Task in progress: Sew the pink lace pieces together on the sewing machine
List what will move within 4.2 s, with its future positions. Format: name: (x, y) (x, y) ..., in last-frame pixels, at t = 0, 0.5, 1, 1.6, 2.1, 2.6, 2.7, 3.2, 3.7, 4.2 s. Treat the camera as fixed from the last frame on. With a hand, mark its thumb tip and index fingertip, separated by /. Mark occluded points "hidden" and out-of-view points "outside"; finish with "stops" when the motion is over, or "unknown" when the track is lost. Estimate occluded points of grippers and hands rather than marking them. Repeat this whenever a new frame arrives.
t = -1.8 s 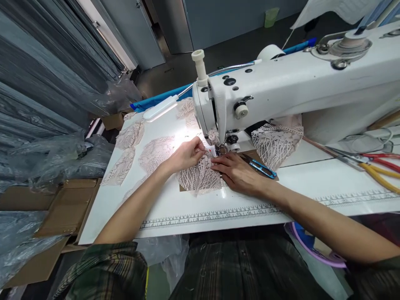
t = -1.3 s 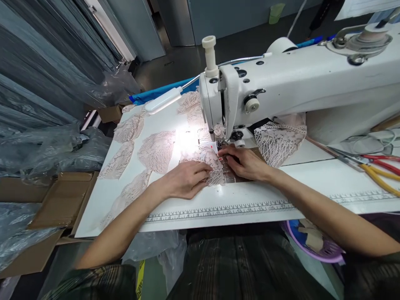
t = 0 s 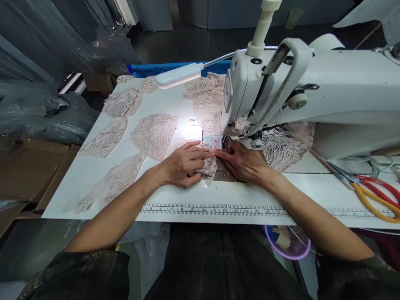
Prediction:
pink lace piece: (201, 162) (205, 161) (205, 155) (204, 155) (204, 155) (203, 154) (204, 154) (205, 153) (204, 160) (202, 160)
left hand: (201, 172)/(201, 174) (209, 173)/(209, 166) (209, 166)/(215, 164) (212, 175)/(216, 174) (212, 174)/(215, 174) (211, 174)/(216, 172) (212, 176)/(217, 174) (214, 183)/(221, 176) (215, 170)/(218, 157) (218, 170)/(219, 156)
right hand: (224, 161)/(214, 152) (231, 159)/(221, 150) (229, 175)/(214, 173) (233, 165)/(218, 161) (234, 164)/(219, 158) (231, 171)/(214, 167) (231, 171)/(215, 167) (231, 172)/(217, 170) stops

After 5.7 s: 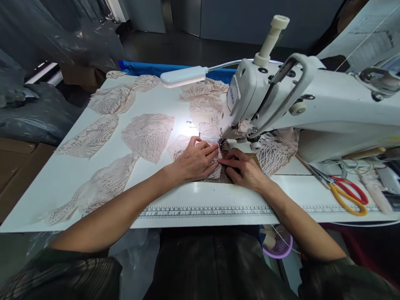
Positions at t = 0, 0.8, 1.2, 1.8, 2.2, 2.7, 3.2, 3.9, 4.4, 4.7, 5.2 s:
pink lace piece: (199, 158) (199, 157) (198, 157) (198, 157) (199, 156) (198, 155) (198, 155) (199, 155) (198, 155) (198, 154) (199, 149)
left hand: (218, 163)/(220, 154) (218, 164)/(220, 154) (219, 164)/(219, 154) (221, 167)/(218, 153) (219, 167)/(218, 152) (220, 167)/(218, 152) (219, 167)/(219, 153) (220, 166)/(220, 152) (217, 164)/(221, 153) (216, 162)/(221, 152) (217, 155)/(221, 145)
right hand: (228, 167)/(216, 164) (228, 168)/(216, 164) (229, 169)/(217, 164) (229, 168)/(217, 164) (229, 169)/(217, 164) (228, 169)/(217, 164) (229, 169)/(217, 165) (228, 169)/(217, 164) (229, 169)/(217, 164) (230, 167)/(217, 162) (228, 161)/(218, 154)

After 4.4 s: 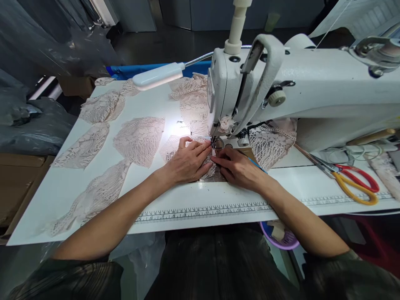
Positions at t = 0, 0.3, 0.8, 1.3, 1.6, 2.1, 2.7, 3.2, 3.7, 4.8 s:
pink lace piece: (190, 156) (189, 155) (191, 150) (193, 146) (192, 142) (195, 142) (197, 143) (195, 140) (194, 142) (194, 148)
left hand: (210, 164)/(213, 152) (209, 162)/(214, 151) (210, 155)/(213, 143) (208, 171)/(211, 167) (202, 149)/(204, 150) (207, 167)/(212, 164) (205, 166)/(210, 164) (205, 154)/(209, 155) (209, 165)/(212, 165) (210, 174)/(215, 167)
right hand: (222, 168)/(209, 164) (223, 166)/(209, 162) (221, 160)/(210, 153) (228, 156)/(223, 153) (221, 169)/(209, 163) (225, 170)/(212, 170) (226, 171)/(213, 171) (224, 166)/(210, 160) (226, 171)/(215, 171) (227, 167)/(213, 165)

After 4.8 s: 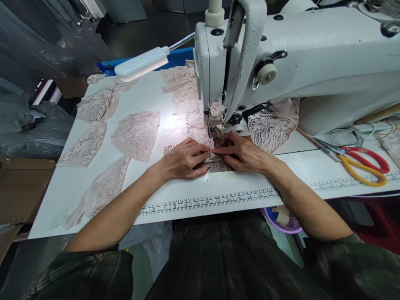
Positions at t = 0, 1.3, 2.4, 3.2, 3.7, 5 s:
pink lace piece: (190, 140) (186, 136) (183, 132) (188, 134) (188, 136) (188, 138)
left hand: (208, 165)/(212, 158) (204, 143)/(199, 129) (201, 142)/(199, 129) (204, 153)/(208, 152) (205, 152)/(209, 152) (209, 160)/(212, 157)
right hand: (224, 157)/(211, 156) (218, 138)/(221, 147) (205, 141)/(210, 144) (225, 167)/(223, 164) (225, 159)/(211, 154) (222, 154)/(211, 150)

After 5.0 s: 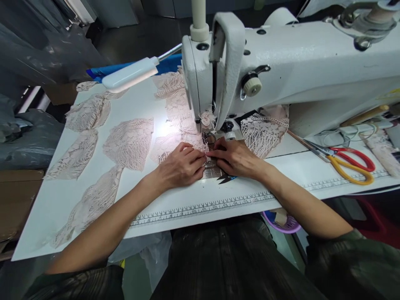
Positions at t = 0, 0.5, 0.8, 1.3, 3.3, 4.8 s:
pink lace piece: (182, 145) (178, 143) (177, 142) (176, 139) (180, 135) (180, 135)
pink lace piece: (129, 142) (129, 142) (129, 142) (129, 142) hidden (183, 174)
left hand: (204, 166)/(207, 163) (203, 166)/(205, 158) (201, 163)/(205, 154) (201, 163)/(203, 152) unknown
right hand: (216, 160)/(206, 156) (216, 158)/(206, 153) (216, 154)/(206, 149) (216, 154)/(207, 150) (221, 151)/(216, 147) (221, 155)/(216, 146)

